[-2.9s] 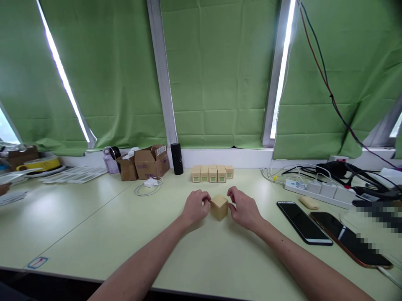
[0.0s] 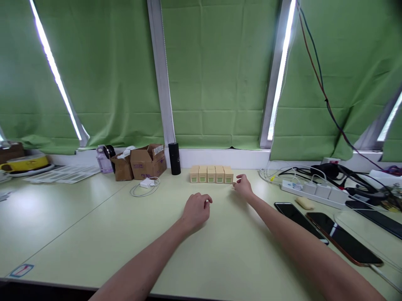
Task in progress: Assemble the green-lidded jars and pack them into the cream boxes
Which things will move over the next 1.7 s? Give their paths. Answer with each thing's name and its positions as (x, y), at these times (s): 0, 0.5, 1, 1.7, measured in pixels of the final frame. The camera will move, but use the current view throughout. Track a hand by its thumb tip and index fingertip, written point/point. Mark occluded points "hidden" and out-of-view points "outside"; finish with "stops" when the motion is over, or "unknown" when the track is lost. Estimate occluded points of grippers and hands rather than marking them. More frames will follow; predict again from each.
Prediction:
right hand: (234, 183)/(237, 179) (286, 213)/(292, 202) (287, 220)/(296, 205) (287, 214)/(295, 202)

